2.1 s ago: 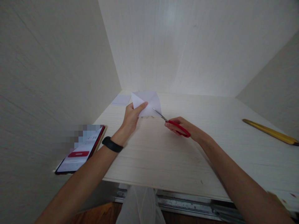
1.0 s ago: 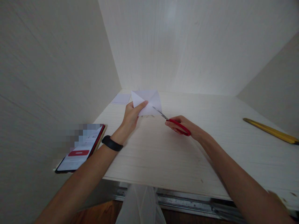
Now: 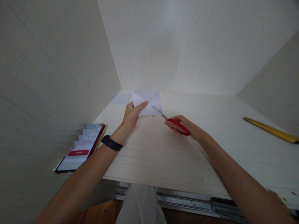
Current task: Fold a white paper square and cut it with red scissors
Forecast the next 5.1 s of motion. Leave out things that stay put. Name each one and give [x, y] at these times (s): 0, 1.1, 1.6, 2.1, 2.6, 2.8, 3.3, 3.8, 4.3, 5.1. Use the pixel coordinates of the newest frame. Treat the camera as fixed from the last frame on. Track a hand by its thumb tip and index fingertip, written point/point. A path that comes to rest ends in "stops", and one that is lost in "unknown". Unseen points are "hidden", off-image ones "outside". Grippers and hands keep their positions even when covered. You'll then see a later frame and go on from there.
creased white paper square: [148, 103] [148, 103] [148, 103] [148, 103] [148, 103] [148, 103] [149, 104] [149, 103] [159, 111] [149, 101]
red-handled scissors: [169, 119] [169, 119] [169, 119] [168, 120] [168, 119] [168, 119] [170, 120] [173, 113] [176, 107] [180, 105]
left hand: [149, 101]/[147, 101] [150, 102]/[148, 101] [150, 102]/[148, 100] [150, 103]/[148, 101] [149, 101]/[149, 101] [148, 100]/[148, 101] [149, 102]/[148, 101] [151, 107]/[143, 95] [158, 110]/[158, 108] [147, 103]/[146, 106]
right hand: [164, 123]/[175, 129] [162, 123]/[174, 129] [163, 123]/[176, 130] [163, 123]/[175, 130] [163, 123]/[175, 130] [163, 123]/[174, 130] [164, 123]/[176, 129] [168, 114]/[172, 122] [168, 114]/[171, 116] [177, 104]/[179, 116]

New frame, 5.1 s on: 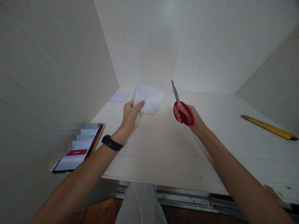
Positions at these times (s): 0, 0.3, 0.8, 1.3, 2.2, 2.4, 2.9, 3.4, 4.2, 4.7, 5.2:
red-handled scissors: [179, 103] [170, 111] [168, 117] [167, 116] [168, 116] [168, 116] [168, 116] [167, 117] [167, 117] [167, 117] [174, 108]
left hand: [146, 101]/[144, 104] [145, 100]/[143, 103] [144, 98]/[143, 98] [146, 99]/[145, 99] [149, 101]/[147, 100] [149, 101]/[147, 100] [149, 101]/[148, 101] [150, 101]/[149, 101] [150, 102]/[149, 101] [147, 100]/[146, 99] [152, 105]/[151, 103]
right hand: [176, 102]/[178, 114] [169, 112]/[176, 123] [164, 118]/[175, 127] [163, 119]/[175, 127] [163, 120]/[173, 126] [163, 120]/[173, 126] [163, 120]/[173, 125] [162, 121]/[173, 127] [162, 121]/[173, 127] [163, 121]/[173, 126] [168, 110]/[168, 116]

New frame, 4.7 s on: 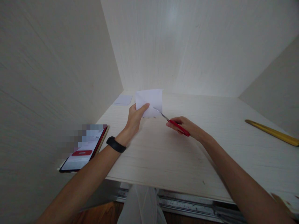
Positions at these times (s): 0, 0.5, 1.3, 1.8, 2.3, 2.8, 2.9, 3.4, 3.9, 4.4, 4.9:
creased white paper square: [149, 103] [154, 107] [163, 121] [164, 122] [164, 125] [164, 129] [161, 130] [161, 128] [147, 104] [143, 101] [142, 101]
red-handled scissors: [170, 121] [176, 112] [177, 110] [174, 109] [174, 109] [171, 111] [170, 111] [170, 111] [184, 113] [175, 123] [173, 126]
left hand: [150, 103]/[149, 102] [155, 108]/[154, 106] [163, 122]/[162, 119] [163, 121]/[163, 118] [162, 128]/[162, 124] [162, 132]/[164, 125] [162, 132]/[164, 124] [163, 130]/[163, 126] [150, 104]/[147, 101] [144, 101]/[142, 97] [144, 100]/[140, 96]
right hand: [166, 124]/[175, 130] [171, 113]/[171, 119] [172, 116]/[176, 117] [171, 115]/[174, 116] [171, 116]/[172, 116] [170, 117]/[170, 118] [169, 118]/[170, 119] [165, 116]/[169, 118] [179, 111]/[181, 120] [170, 127]/[175, 133] [172, 130]/[178, 136]

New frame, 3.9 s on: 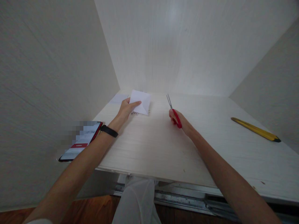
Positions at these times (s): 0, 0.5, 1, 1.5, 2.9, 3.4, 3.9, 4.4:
creased white paper square: [140, 102] [135, 99] [135, 99] [138, 100] [139, 102] stops
red-handled scissors: [173, 111] [164, 120] [161, 122] stops
left hand: [142, 102]/[140, 100] [136, 99]/[135, 96] [136, 99]/[133, 95] [139, 99]/[135, 95] [140, 101]/[137, 96] stops
right hand: [168, 109]/[171, 117] [159, 123]/[164, 129] [159, 125]/[166, 132] [157, 123]/[166, 132] stops

